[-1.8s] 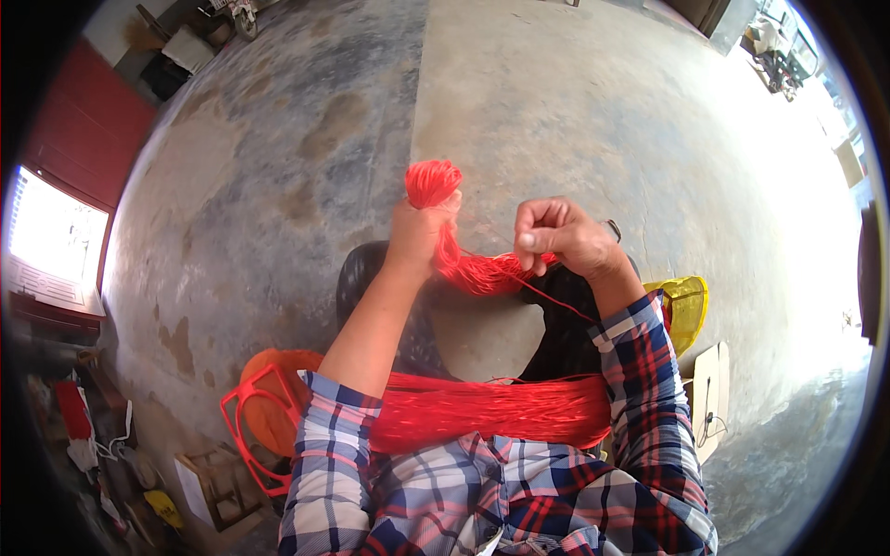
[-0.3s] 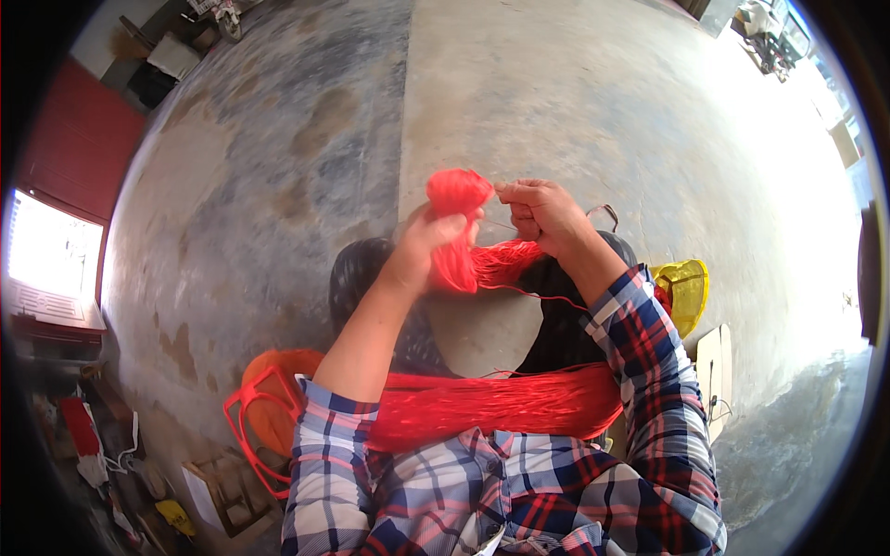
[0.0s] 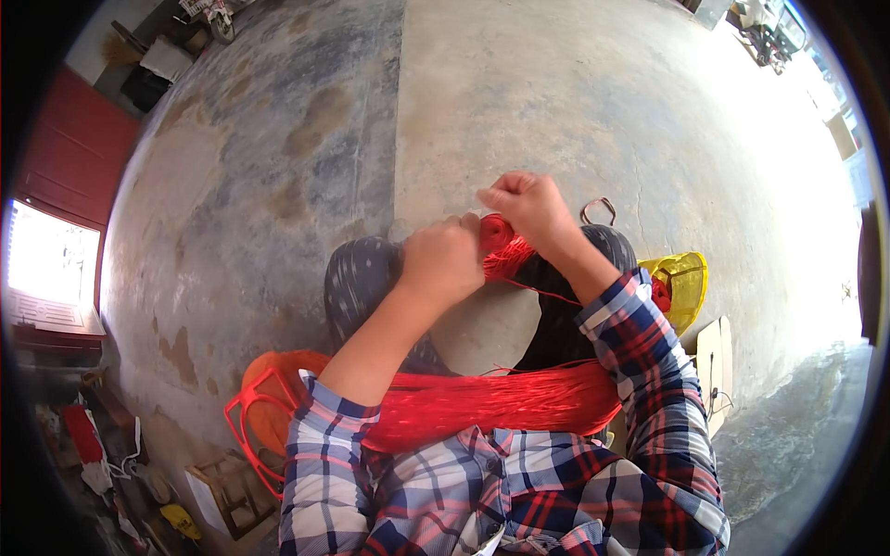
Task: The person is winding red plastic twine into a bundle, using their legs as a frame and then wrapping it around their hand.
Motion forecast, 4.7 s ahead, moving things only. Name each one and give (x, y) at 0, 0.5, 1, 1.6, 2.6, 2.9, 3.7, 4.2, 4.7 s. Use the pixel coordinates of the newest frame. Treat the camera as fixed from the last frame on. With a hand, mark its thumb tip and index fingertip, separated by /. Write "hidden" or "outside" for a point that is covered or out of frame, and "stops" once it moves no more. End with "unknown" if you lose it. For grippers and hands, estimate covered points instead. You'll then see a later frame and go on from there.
small wound red twine bundle: (492, 234) (439, 218) (500, 231) (450, 224) (395, 230) (393, 235) (385, 231) (392, 242) (428, 259)
red-handled scissors: hidden hidden hidden hidden (560, 373) (559, 375) (615, 338) (647, 306) (497, 341)
left hand: (480, 248)/(468, 230) (447, 201)/(455, 195) (490, 240)/(480, 221) (452, 193)/(458, 188) (414, 200)/(414, 205) (414, 205)/(414, 207) (393, 201)/(403, 209) (395, 217)/(409, 219) (432, 233)/(448, 236)
right hand: (484, 200)/(492, 203) (484, 214)/(483, 212) (498, 181)/(508, 195) (480, 218)/(482, 199) (569, 378)/(570, 383) (560, 385)/(563, 382) (615, 334)/(600, 340) (670, 321)/(608, 338) (511, 335)/(468, 377)

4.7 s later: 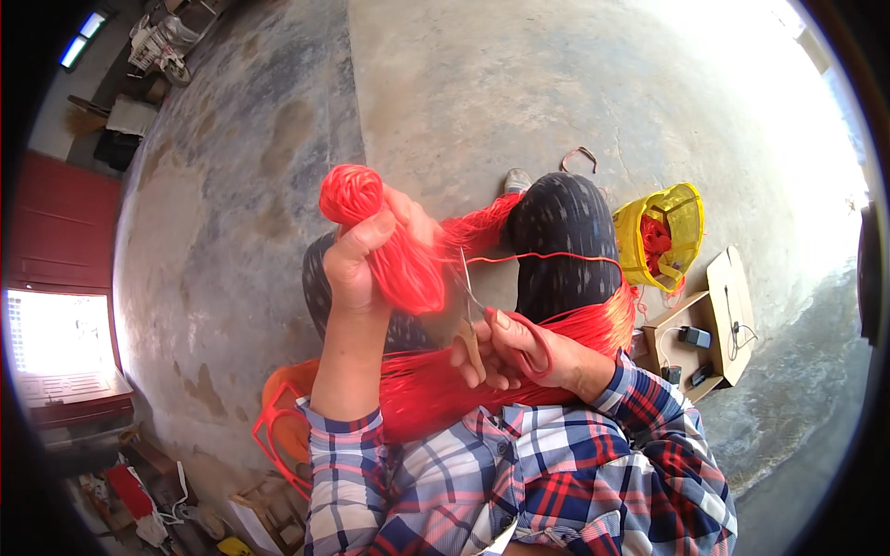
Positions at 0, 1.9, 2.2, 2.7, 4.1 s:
small wound red twine bundle: (389, 247) (476, 320) (564, 305) (660, 223) (660, 223)
red-handled scissors: (483, 320) (532, 322) (628, 261) (690, 255) hidden
left hand: (381, 219)/(401, 218) (508, 342)/(507, 323) (565, 370)/(550, 315) (517, 317)/(515, 294) (573, 410)/(592, 360)
right hand: (494, 311)/(461, 364) (500, 359)/(534, 310) (587, 317)/(594, 281) (684, 240)/(675, 250) (620, 262)/(613, 265)

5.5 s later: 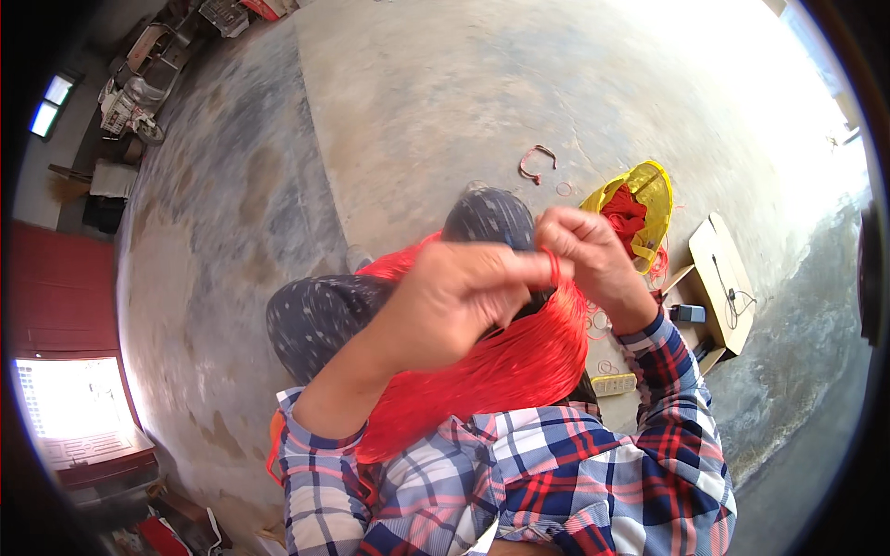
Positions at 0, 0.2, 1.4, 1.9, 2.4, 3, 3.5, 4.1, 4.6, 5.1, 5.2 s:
small coil of red twine: (553, 268) (536, 234) (126, 274) (106, 350) (123, 296) (126, 169) (139, 73) (308, 105) (506, 239) (453, 353) (209, 133)
left hand: (512, 287)/(547, 268) (499, 251)/(533, 228) (152, 323)/(158, 245) (116, 345)/(107, 322) (75, 323)/(146, 176) (101, 179)/(102, 111) (166, 46)/(167, 36) (222, 41)/(362, 1) (486, 248)/(521, 180) (414, 359)/(487, 223) (221, 115)/(318, 19)
right hand: (547, 225)/(543, 255) (556, 225)/(553, 259) (318, 205)/(350, 224) (245, 233)/(268, 239) (298, 180)/(325, 195) (361, 113)/(384, 120) (468, 79)/(493, 102) (582, 138)/(585, 155) (729, 113)/(723, 134) (534, 154)/(548, 196) (497, 168)/(517, 215)

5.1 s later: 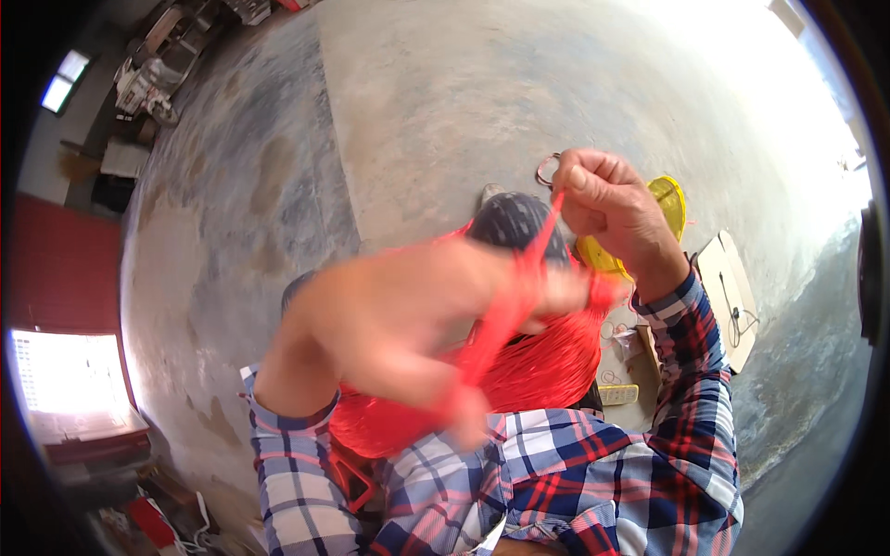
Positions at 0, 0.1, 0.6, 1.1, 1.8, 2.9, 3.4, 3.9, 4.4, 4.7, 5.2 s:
large loop of red twine: (521, 375) (521, 375) (521, 375) (521, 375) (521, 375) (503, 475) (487, 431) (499, 436) stops
small coil of red twine: (498, 327) (309, 124) (167, 240) (199, 254) (318, 125) (288, 102) (288, 120) (325, 114) (407, 41) (603, 272) (696, 77)
left hand: (470, 326)/(527, 227) (348, 113)/(403, 43) (205, 255)/(181, 187) (208, 262)/(180, 241) (349, 131)/(316, 129) (272, 56)/(303, 47) (242, 110)/(293, 85) (290, 84)/(336, 55) (443, 54)/(416, 22) (602, 292)/(612, 243) unknown
right hand: (565, 174)/(574, 210) (534, 184)/(548, 224) (285, 247)/(325, 267) (256, 198)/(293, 208) (393, 138)/(419, 149) (526, 257)/(531, 250) (503, 218)/(495, 215) (484, 207)/(480, 204) (603, 100)/(608, 125) (701, 127)/(703, 159) (769, 234)/(767, 258)

